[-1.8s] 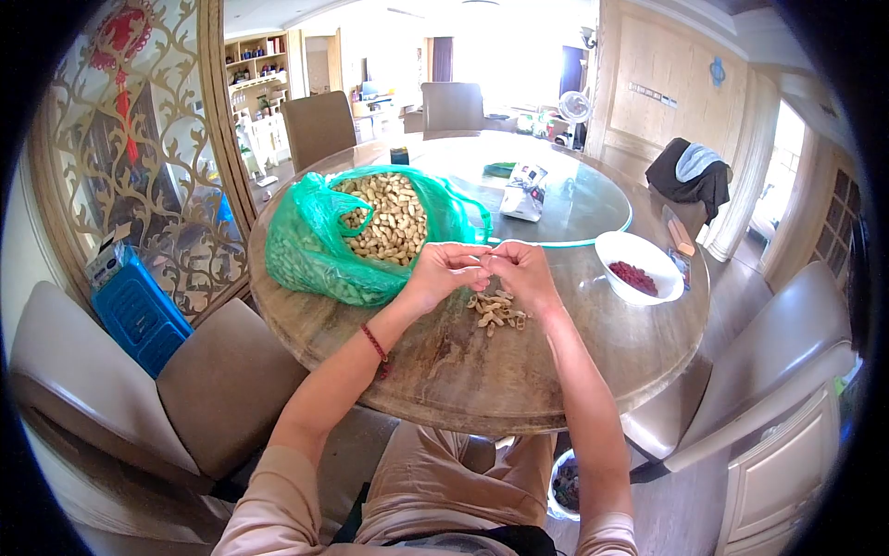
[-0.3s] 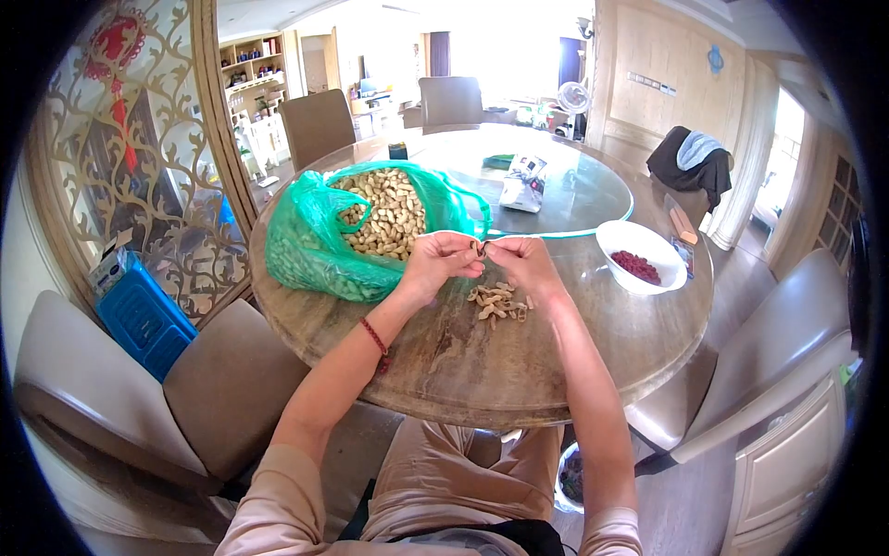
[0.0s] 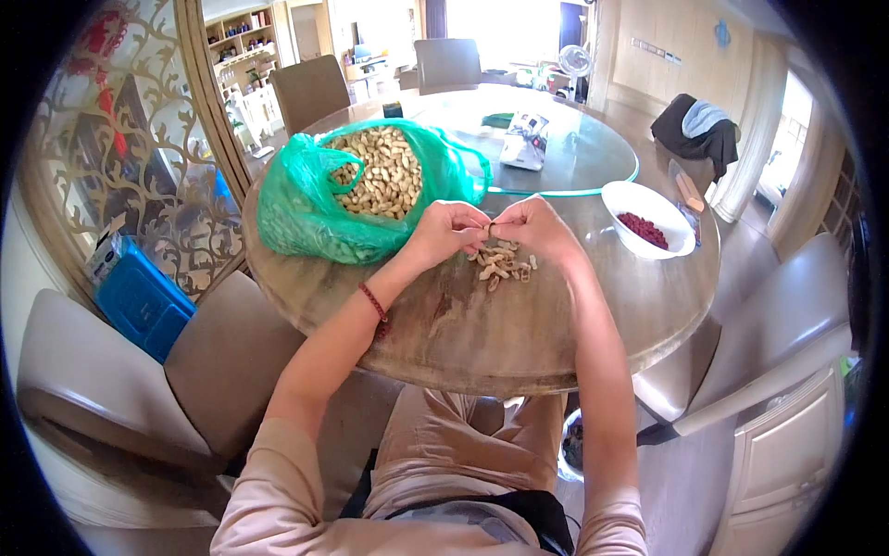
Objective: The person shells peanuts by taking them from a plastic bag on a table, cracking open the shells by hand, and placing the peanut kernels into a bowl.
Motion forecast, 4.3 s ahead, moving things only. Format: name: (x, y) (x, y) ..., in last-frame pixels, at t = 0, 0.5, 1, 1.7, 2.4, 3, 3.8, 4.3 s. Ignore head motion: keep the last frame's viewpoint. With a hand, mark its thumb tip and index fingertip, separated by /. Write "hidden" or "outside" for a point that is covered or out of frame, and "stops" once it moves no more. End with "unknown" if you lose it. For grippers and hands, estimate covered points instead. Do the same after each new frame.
left hand: (484, 231)/(487, 225) (372, 165)/(372, 161) (393, 199)/(390, 192) (464, 201)/(468, 197) (490, 227)/(493, 209) (483, 224)/(487, 217) (477, 212)/(485, 208) (403, 170)/(403, 165)
right hand: (498, 233)/(497, 233) (608, 182)/(607, 181) (635, 196)/(637, 186) (487, 212)/(487, 207) (492, 215)/(493, 213) (487, 218)/(485, 221) (495, 210)/(489, 212) (499, 234)/(504, 236)

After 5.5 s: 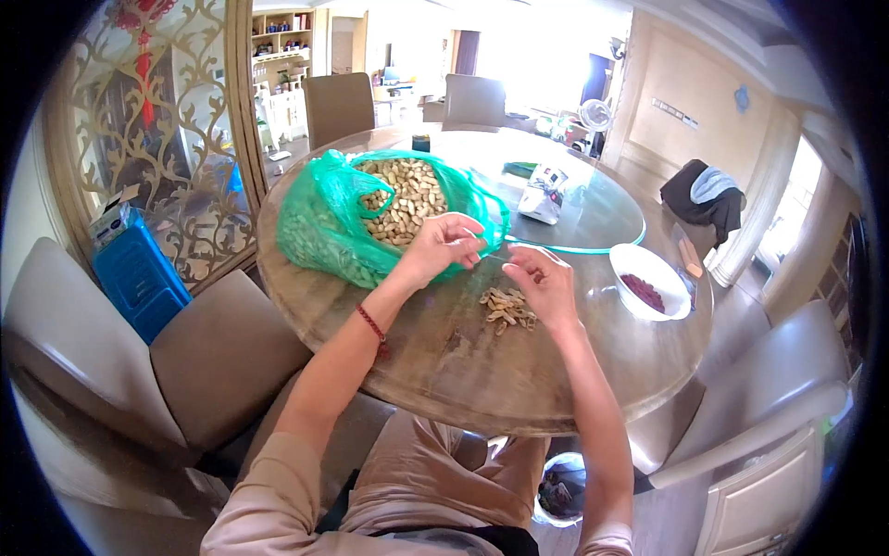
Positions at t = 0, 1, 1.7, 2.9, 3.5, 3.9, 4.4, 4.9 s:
peanut pod: (479, 245) (502, 259) (503, 260) stops
left hand: (481, 242)/(483, 235) (499, 263)/(502, 258) (501, 263)/(506, 260) (503, 277)/(508, 270) (500, 272)/(505, 262) (499, 270)/(511, 261) (504, 277)/(513, 268) (499, 270)/(501, 262)
right hand: (511, 268)/(514, 254) (508, 266)/(507, 254) (504, 268)/(503, 254) (505, 270)/(501, 274) (512, 265)/(501, 270) stops

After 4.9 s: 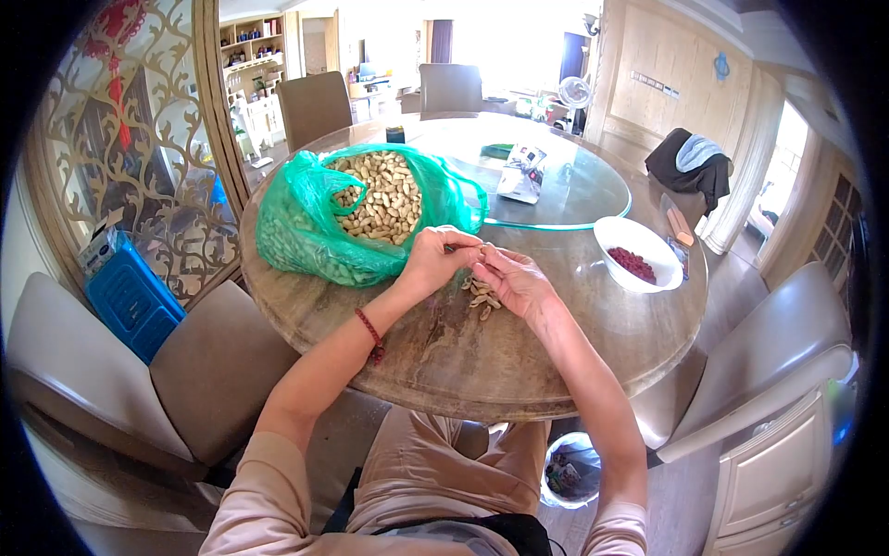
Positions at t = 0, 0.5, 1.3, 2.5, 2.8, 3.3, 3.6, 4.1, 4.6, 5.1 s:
peanut pod: hidden hidden hidden hidden hidden hidden (418, 207) (477, 238) (485, 247) (489, 253)
left hand: (476, 254)/(478, 245) (478, 253)/(480, 246) (476, 246)/(477, 240) (483, 262)/(487, 250) (486, 264)/(485, 255) (405, 235)/(399, 234) (419, 215)/(421, 212) (471, 242)/(478, 228) (480, 252)/(485, 238) (485, 265)/(492, 247)
right hand: (488, 248)/(478, 248) (487, 251)/(479, 247) (500, 244)/(491, 241) (497, 248)/(496, 254) (507, 239)/(512, 247) (521, 235)/(513, 234) (523, 235)/(517, 232) (489, 241)/(484, 240) (485, 251)/(484, 255) (488, 253)/(489, 259)

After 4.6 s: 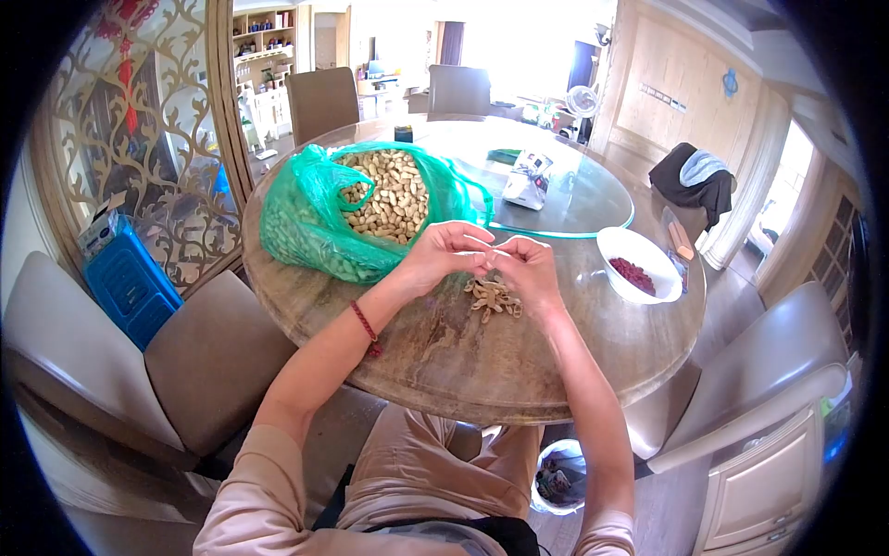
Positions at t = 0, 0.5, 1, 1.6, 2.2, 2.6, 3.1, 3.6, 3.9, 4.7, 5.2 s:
left hand: (486, 256)/(492, 242) (490, 269)/(498, 251) (485, 260)/(490, 250) (484, 252)/(488, 242) (484, 252)/(486, 242) (482, 252)/(485, 245) (482, 248)/(486, 246) (475, 237)/(481, 238) (473, 236)/(480, 238) (480, 246)/(485, 244) (480, 245)/(485, 247)
right hand: (491, 255)/(490, 259) (494, 257)/(495, 263) (490, 251)/(489, 257) (500, 241)/(494, 247) (496, 249)/(497, 240) (489, 260)/(487, 256) (494, 256)/(495, 259) (498, 253)/(495, 248) (488, 257)/(487, 240) (485, 268)/(492, 263) (482, 264)/(488, 260)

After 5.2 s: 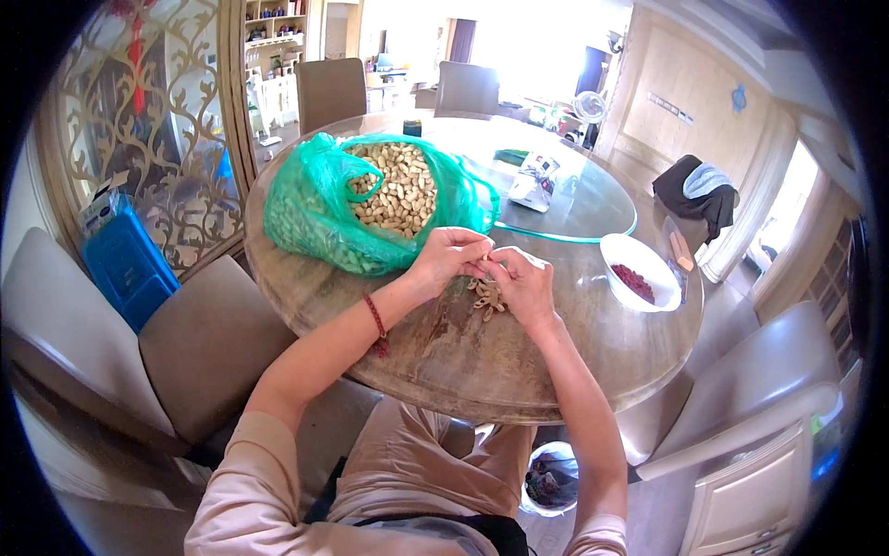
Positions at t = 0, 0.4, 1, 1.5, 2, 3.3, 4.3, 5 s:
pile of empty peanut shells: (488, 295) (488, 295) (488, 295) (488, 295) (494, 300) (585, 304) hidden hidden
left hand: (487, 243)/(491, 246) (489, 245)/(494, 245) (489, 268)/(491, 263) (460, 271)/(466, 269) (479, 264)/(496, 256) (481, 267)/(489, 251) stops
right hand: (489, 262)/(495, 259) (489, 264)/(494, 256) (560, 232)/(561, 242) (633, 279)/(638, 279) (499, 327)/(524, 272) (604, 270)/(593, 274) (591, 468)/(587, 470) (558, 318)/(568, 307)

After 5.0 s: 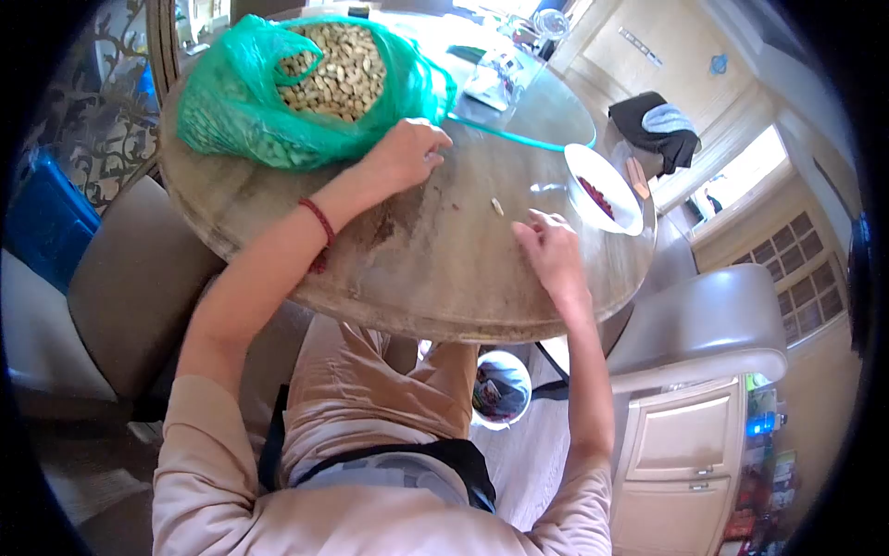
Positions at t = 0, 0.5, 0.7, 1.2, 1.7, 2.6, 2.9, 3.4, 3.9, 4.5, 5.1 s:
single peanut shell piece: (496, 206) (471, 190) hidden hidden hidden hidden hidden hidden hidden hidden hidden
peanut pod: hidden hidden hidden hidden hidden (448, 151) (458, 152) (461, 165) stops
left hand: (440, 157)/(448, 143) (422, 104)/(431, 94) (386, 84)/(395, 71) (349, 93)/(360, 78) (363, 102)/(366, 102) (453, 156)/(462, 139) (456, 165)/(465, 147) (460, 178)/(468, 162) (458, 168)/(457, 158) (462, 168)/(465, 160) (459, 157)/(461, 147)
right hand: (523, 226)/(534, 215) (474, 208)/(472, 199) (504, 232)/(506, 226) (529, 379)/(529, 380) (577, 350)/(577, 352) (458, 150)/(448, 157) (459, 151)/(457, 164) (463, 166)/(461, 179) (467, 161)/(450, 174) (469, 159)/(455, 168) (472, 155)/(459, 162)

